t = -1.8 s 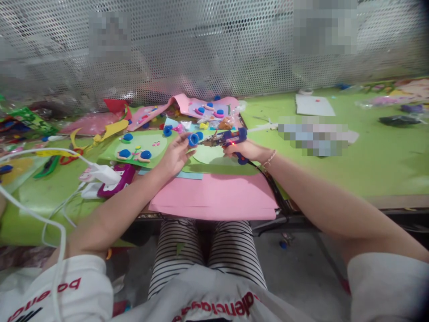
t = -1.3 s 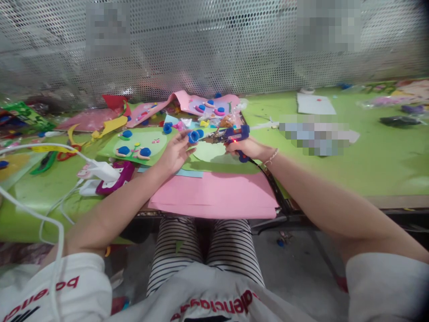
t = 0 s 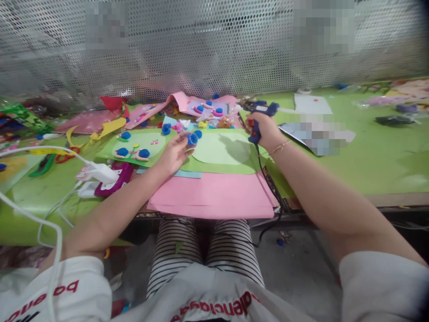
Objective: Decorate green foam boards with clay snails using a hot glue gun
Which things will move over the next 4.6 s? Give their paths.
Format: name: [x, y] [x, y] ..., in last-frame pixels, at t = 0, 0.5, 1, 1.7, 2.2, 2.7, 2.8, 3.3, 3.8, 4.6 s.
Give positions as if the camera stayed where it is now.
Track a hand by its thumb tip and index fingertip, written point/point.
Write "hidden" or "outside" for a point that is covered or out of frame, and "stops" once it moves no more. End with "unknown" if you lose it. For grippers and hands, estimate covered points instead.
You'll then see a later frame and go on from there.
dark blue hot glue gun: [260, 110] [281, 101] [276, 103] [270, 105] [269, 105] [273, 105] [272, 105] [268, 107] [262, 110] [219, 132]
blue clay snail shell: [192, 140] [183, 129] [220, 132] [226, 132] [224, 134] [225, 135] [223, 134] stops
blue clay snail shell: [166, 130] [166, 130] [166, 130] [166, 130] [166, 130] [166, 130] [166, 130] [168, 128] [171, 127] [200, 151]
left hand: [190, 139]/[189, 134] [186, 136]/[187, 125] [217, 138]/[223, 134] [223, 136]/[231, 131] [223, 138]/[224, 135] [215, 141]/[227, 140] [212, 141]/[225, 138] [170, 130]/[164, 123] [173, 131]/[175, 125] [204, 154]/[202, 146]
right hand: [246, 119]/[251, 121] [268, 105]/[269, 108] unknown

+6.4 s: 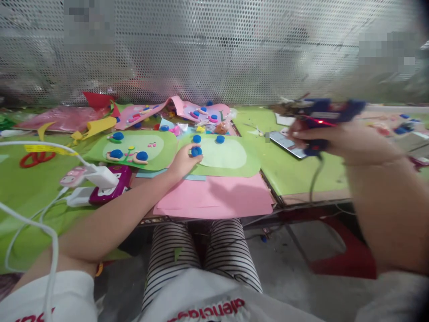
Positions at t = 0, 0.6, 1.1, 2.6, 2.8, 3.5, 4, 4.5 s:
dark blue hot glue gun: [320, 114] [232, 139] [229, 142] stops
left hand: [203, 157]/[201, 147] [200, 155]/[195, 148] [201, 157]/[196, 149] [194, 145]/[193, 146] [194, 145]/[194, 146] [193, 145]/[192, 146] stops
right hand: [281, 137]/[284, 133] [224, 151]/[226, 153] [222, 153]/[226, 158] [220, 152]/[227, 157] [221, 152]/[227, 156] [221, 154]/[228, 157] stops

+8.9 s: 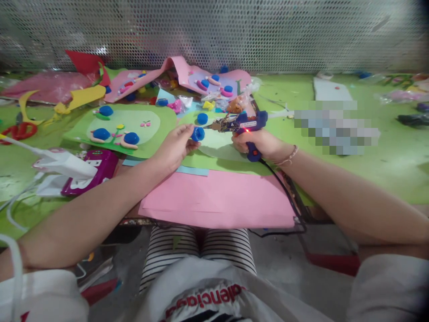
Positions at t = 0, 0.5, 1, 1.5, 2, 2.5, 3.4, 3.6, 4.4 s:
dark blue hot glue gun: [249, 123] [250, 124] [252, 124] [250, 124] [250, 124] [250, 124] [257, 115] [264, 113] [251, 128]
right hand: [233, 141]/[246, 145] [233, 141]/[246, 144] [235, 141]/[240, 143] [233, 142]/[241, 142] [231, 140]/[241, 141] [231, 141]/[241, 142] [238, 128]/[243, 134] [242, 127]/[245, 132] [235, 144]/[239, 149]

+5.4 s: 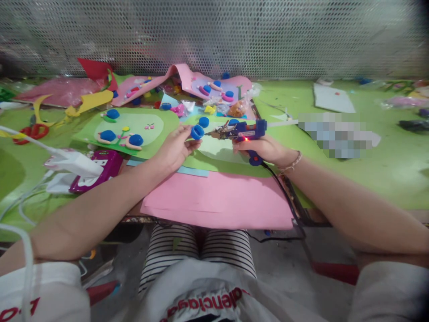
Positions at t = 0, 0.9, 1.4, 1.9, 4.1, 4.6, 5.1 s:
dark blue hot glue gun: [248, 132] [294, 94] [302, 88] [297, 93] stops
blue clay snail shell: [197, 132] [235, 127] [244, 127] [236, 131] [189, 137] stops
left hand: [193, 128]/[192, 129] [236, 137]/[247, 126] [247, 134]/[258, 127] [238, 136]/[248, 129] [192, 141]/[194, 132] [194, 143]/[196, 135] [195, 143]/[199, 137]
right hand: [234, 146]/[238, 152] [276, 101]/[279, 104] [282, 94]/[284, 103] [279, 98]/[281, 105] [273, 99]/[276, 106] stops

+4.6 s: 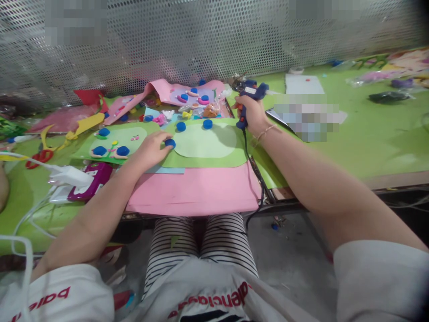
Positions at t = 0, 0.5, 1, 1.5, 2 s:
dark blue hot glue gun: [250, 91] [250, 91] [243, 95] [241, 95] [238, 101]
left hand: [172, 146]/[174, 140] [173, 146]/[177, 141] [173, 146]/[176, 142] [169, 147]/[177, 145] [130, 136]/[138, 128]
right hand: [234, 97]/[238, 102] [234, 98]/[237, 103] [228, 103]/[232, 109] [227, 104]/[231, 110] [226, 110]/[228, 114]

